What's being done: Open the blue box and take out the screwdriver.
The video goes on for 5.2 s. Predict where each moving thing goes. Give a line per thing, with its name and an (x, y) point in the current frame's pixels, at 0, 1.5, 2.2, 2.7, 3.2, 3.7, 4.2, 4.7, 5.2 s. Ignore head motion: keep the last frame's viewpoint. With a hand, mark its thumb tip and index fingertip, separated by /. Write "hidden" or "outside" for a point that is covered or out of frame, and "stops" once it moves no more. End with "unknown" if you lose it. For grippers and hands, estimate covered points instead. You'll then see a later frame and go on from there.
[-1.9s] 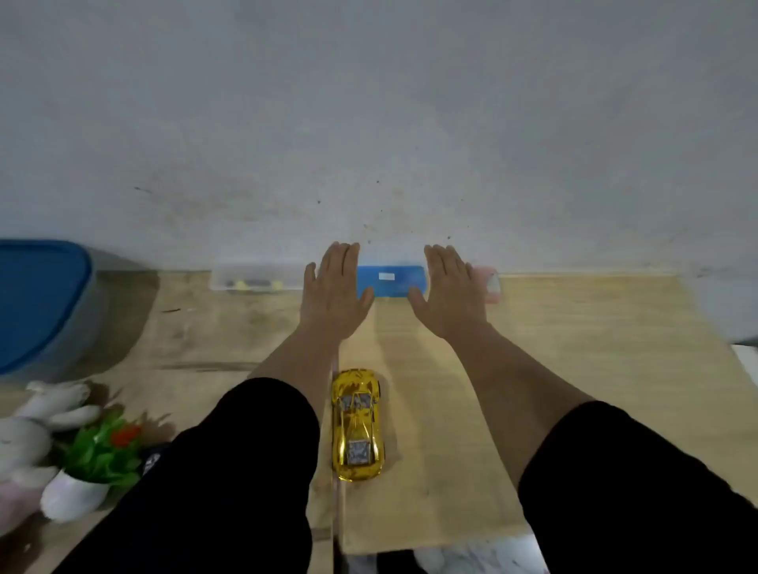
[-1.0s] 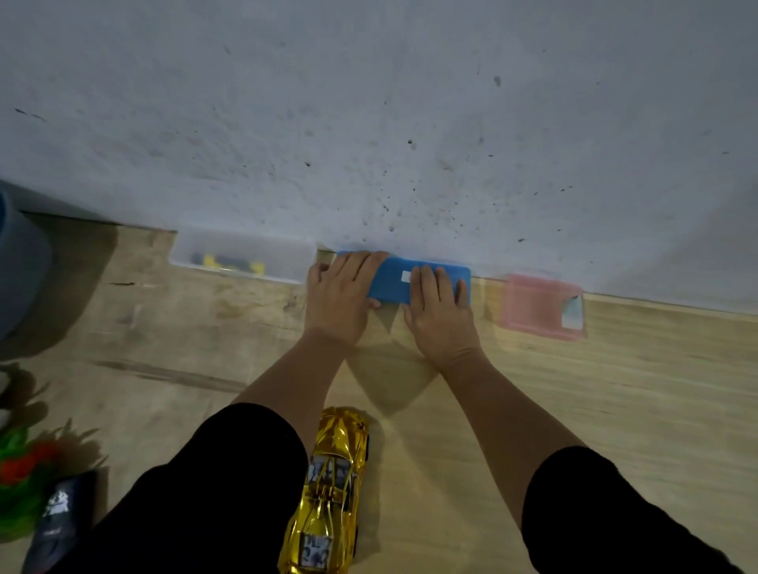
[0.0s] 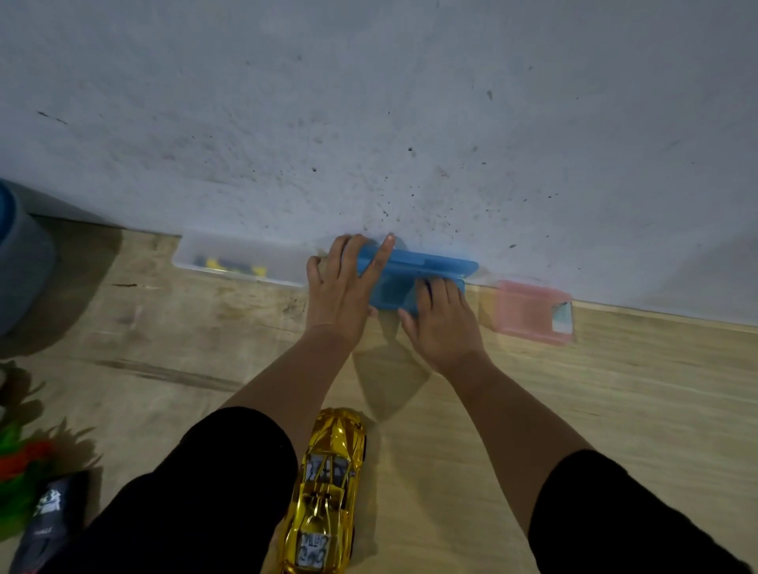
yellow and black screwdriver: (231, 266) (231, 266) (231, 266) (231, 266) (231, 266) (231, 266) (231, 266) (231, 266) (234, 284)
left hand: (374, 309)/(383, 234) (366, 304)/(389, 249) (375, 306)/(382, 263) (217, 284)/(207, 228) (198, 277)/(221, 248) (206, 272)/(225, 242) (188, 273)/(199, 228) (205, 268)/(200, 210) (211, 286)/(185, 214)
right hand: (403, 305)/(426, 285) (395, 334)/(402, 307) (401, 320)/(413, 290) (280, 291)/(290, 257) (240, 286)/(248, 253) (264, 285)/(253, 250) (247, 260)/(241, 241) (230, 295)/(244, 268) (242, 298)/(253, 282)

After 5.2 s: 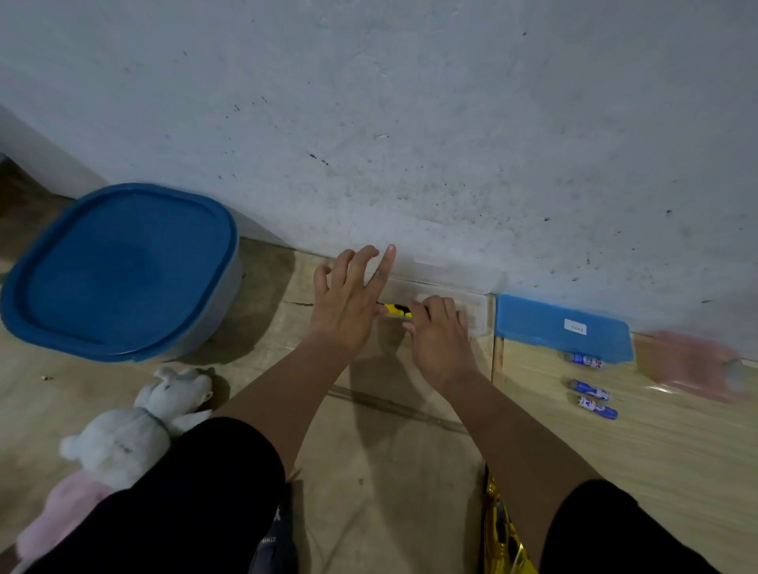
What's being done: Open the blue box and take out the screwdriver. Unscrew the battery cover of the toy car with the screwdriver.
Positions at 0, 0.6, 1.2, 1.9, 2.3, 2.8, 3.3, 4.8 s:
yellow and black screwdriver: (404, 312) (433, 297) (624, 458) (616, 530) outside outside outside outside
gold toy car: (502, 533) (502, 533) (502, 533) (521, 533) (568, 544) outside (586, 554) (554, 513)
black battery cover: hidden hidden hidden hidden hidden hidden outside (573, 533)
left hand: (381, 312)/(381, 246) (387, 307)/(389, 243) (582, 507)/(540, 378) (567, 551)/(567, 480) (603, 558)/(595, 470) outside/(617, 459) (607, 550)/(586, 449) (569, 561)/(562, 491)
right hand: (409, 326)/(415, 311) (425, 309)/(452, 272) (598, 475)/(643, 435) (591, 541)/(631, 506) (641, 557)/(631, 494) (625, 553)/(641, 490) (611, 535)/(605, 460) (620, 562)/(651, 495)

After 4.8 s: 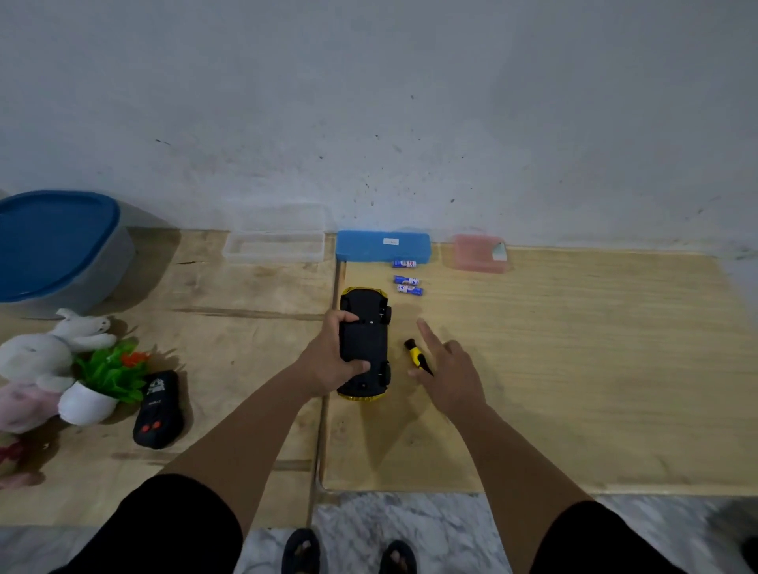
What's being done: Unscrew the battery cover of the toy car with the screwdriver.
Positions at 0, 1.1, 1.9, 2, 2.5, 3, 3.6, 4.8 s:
yellow and black screwdriver: (420, 360) (431, 313) (413, 286) (413, 285) (407, 281) (406, 282) (399, 276) (385, 279)
gold toy car: (364, 343) (372, 356) (369, 350) (369, 350) (369, 350) (366, 351) stops
left hand: (367, 362)/(354, 318) (377, 378)/(367, 328) (379, 376)/(362, 319) (379, 377)/(363, 320) (380, 377)/(365, 321) (374, 377)/(363, 321) (372, 377)/(362, 321) (373, 371)/(357, 318)
right hand: (411, 365)/(421, 315) (426, 319)/(439, 258) (410, 284)/(450, 223) (411, 282)/(451, 221) (408, 282)/(438, 220) (407, 281)/(441, 220) (400, 278)/(424, 211) (386, 263)/(383, 230)

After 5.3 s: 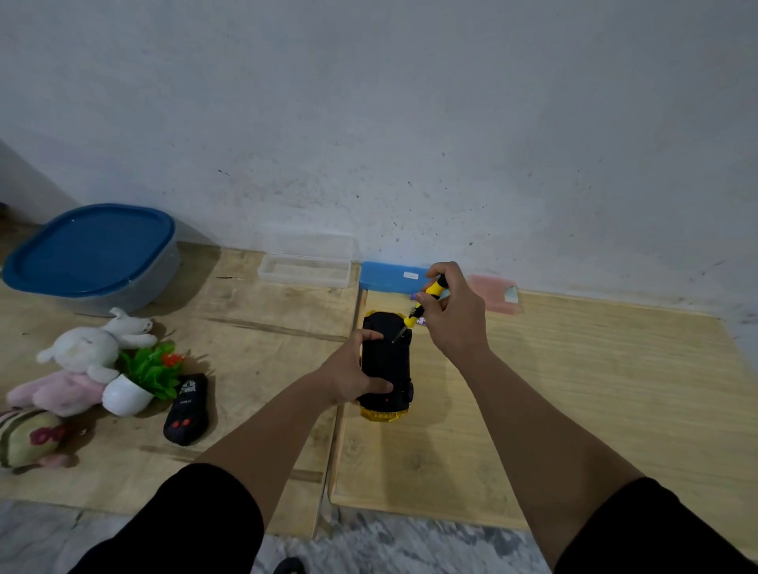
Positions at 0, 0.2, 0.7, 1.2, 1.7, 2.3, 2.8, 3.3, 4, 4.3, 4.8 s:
yellow and black screwdriver: (420, 308) (422, 310) (416, 316) (425, 320) (424, 313) (422, 314) (432, 303) (431, 303) (428, 286) (428, 301) (468, 392)
gold toy car: (385, 366) (386, 368) (387, 376) (393, 381) (398, 377) (398, 379) (400, 369) (397, 370) (402, 362) (400, 365) (383, 385)
black battery cover: (386, 363) (387, 366) (388, 376) (394, 380) (400, 376) (400, 378) (402, 367) (400, 367) (405, 359) (402, 365) (386, 382)
left hand: (391, 389)/(382, 339) (392, 393)/(383, 342) (393, 402)/(384, 349) (397, 407)/(389, 354) (402, 403)/(390, 349) (402, 405)/(393, 353) (406, 396)/(396, 345) (402, 394)/(394, 346) (407, 389)/(396, 340) (404, 391)/(394, 338) (387, 409)/(378, 360)
right hand: (418, 294)/(426, 278) (422, 296)/(427, 276) (412, 298)/(413, 262) (424, 301)/(425, 267) (414, 293)/(417, 266) (413, 298)/(409, 261) (436, 296)/(425, 250) (418, 287)/(422, 274) (417, 291)/(410, 259) (420, 295)/(422, 257) (460, 398)/(474, 358)

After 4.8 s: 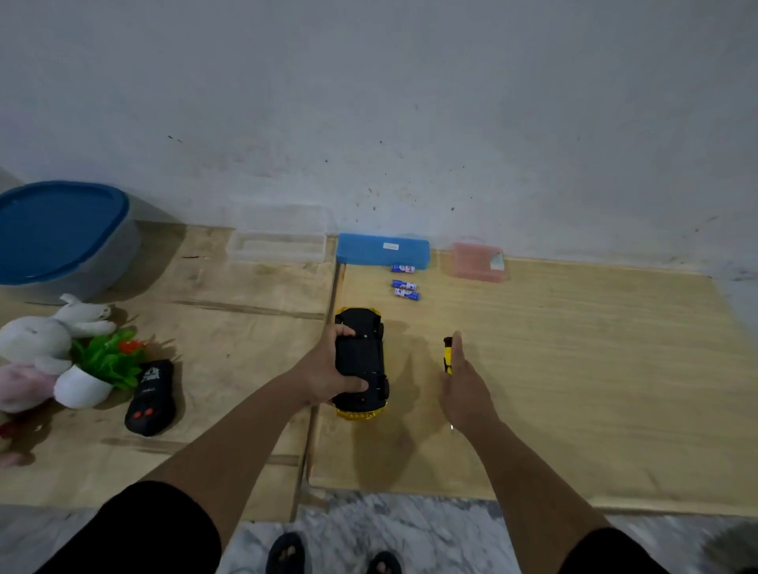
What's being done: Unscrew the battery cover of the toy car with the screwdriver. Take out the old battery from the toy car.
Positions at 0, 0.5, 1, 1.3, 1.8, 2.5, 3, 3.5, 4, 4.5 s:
yellow and black screwdriver: (449, 365) (449, 377) (445, 402) stops
gold toy car: (360, 362) (370, 373) (379, 363) (374, 361) (358, 362) (375, 337) (381, 354) (363, 328) (352, 328) (342, 315)
black battery cover: (361, 359) (372, 369) (377, 358) (376, 354) (421, 368) (417, 379) stops
blue AA battery: hidden hidden hidden hidden (359, 349) (366, 324) (368, 347) (350, 324) (343, 328) hidden
blue AA battery: hidden hidden hidden hidden (358, 359) (372, 334) (378, 353) (361, 326) (356, 334) (344, 314)
blue AA battery: hidden hidden hidden hidden (359, 370) (379, 342) (389, 359) (373, 327) (365, 336) (356, 314)
left hand: (365, 387)/(354, 336) (377, 396)/(367, 348) (385, 388)/(374, 340) (381, 385)/(371, 326) (365, 388)/(355, 327) (381, 347)/(355, 286) (370, 383)/(364, 306) (362, 356)/(337, 297) (355, 356)/(327, 299) (346, 343)/(317, 285)
right hand: (443, 372)/(457, 329) (440, 375)/(452, 343) (382, 352)/(386, 328) (378, 348)/(385, 332) (420, 359)/(416, 343) (381, 332)/(366, 295) (383, 343)/(357, 320) (379, 306)/(353, 308) (337, 314)/(348, 309) (373, 290)/(348, 285)

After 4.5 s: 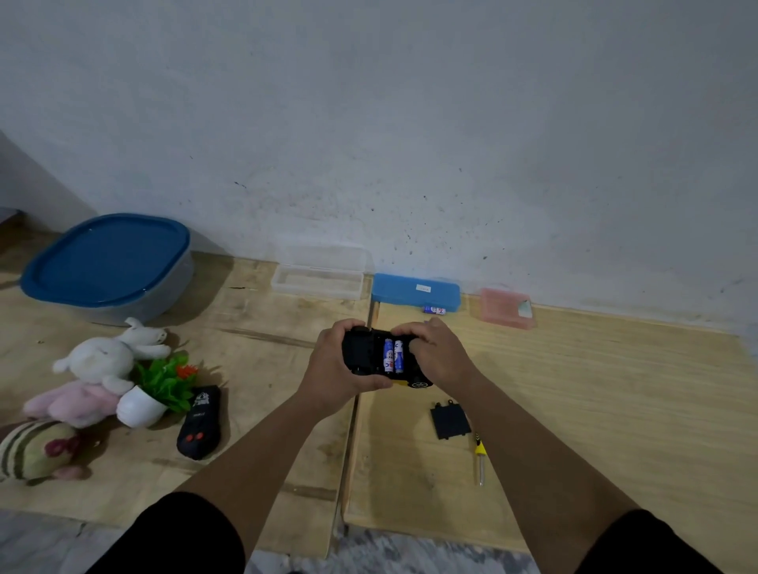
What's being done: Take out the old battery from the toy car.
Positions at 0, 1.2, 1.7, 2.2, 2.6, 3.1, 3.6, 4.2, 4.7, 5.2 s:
gold toy car: (386, 356) (380, 357) (386, 362) (386, 349) (393, 351) (388, 347) (394, 359) (390, 357) (390, 341) (401, 344)
blue AA battery: (388, 355) (386, 355) (394, 371) (418, 351) hidden hidden hidden hidden hidden hidden
blue AA battery: (399, 356) (396, 363) (404, 375) (399, 348) (412, 358) (403, 348) (409, 362) (423, 339) hidden hidden
left hand: (389, 383)/(364, 326) (388, 384)/(362, 325) (394, 389)/(369, 330) (391, 373)/(364, 318) (402, 378)/(376, 319) (395, 376)/(369, 318) (399, 386)/(376, 327) (398, 383)/(373, 325) (394, 370)/(374, 306) (409, 344)/(372, 274)
right hand: (416, 334)/(392, 328) (391, 343)/(390, 335) (378, 349)/(398, 346) (420, 309)/(429, 283) (399, 328)/(407, 307) (418, 339)/(405, 330) (394, 346)/(414, 342) (407, 333)/(405, 316) (391, 374)/(404, 316) (405, 364)/(405, 336)

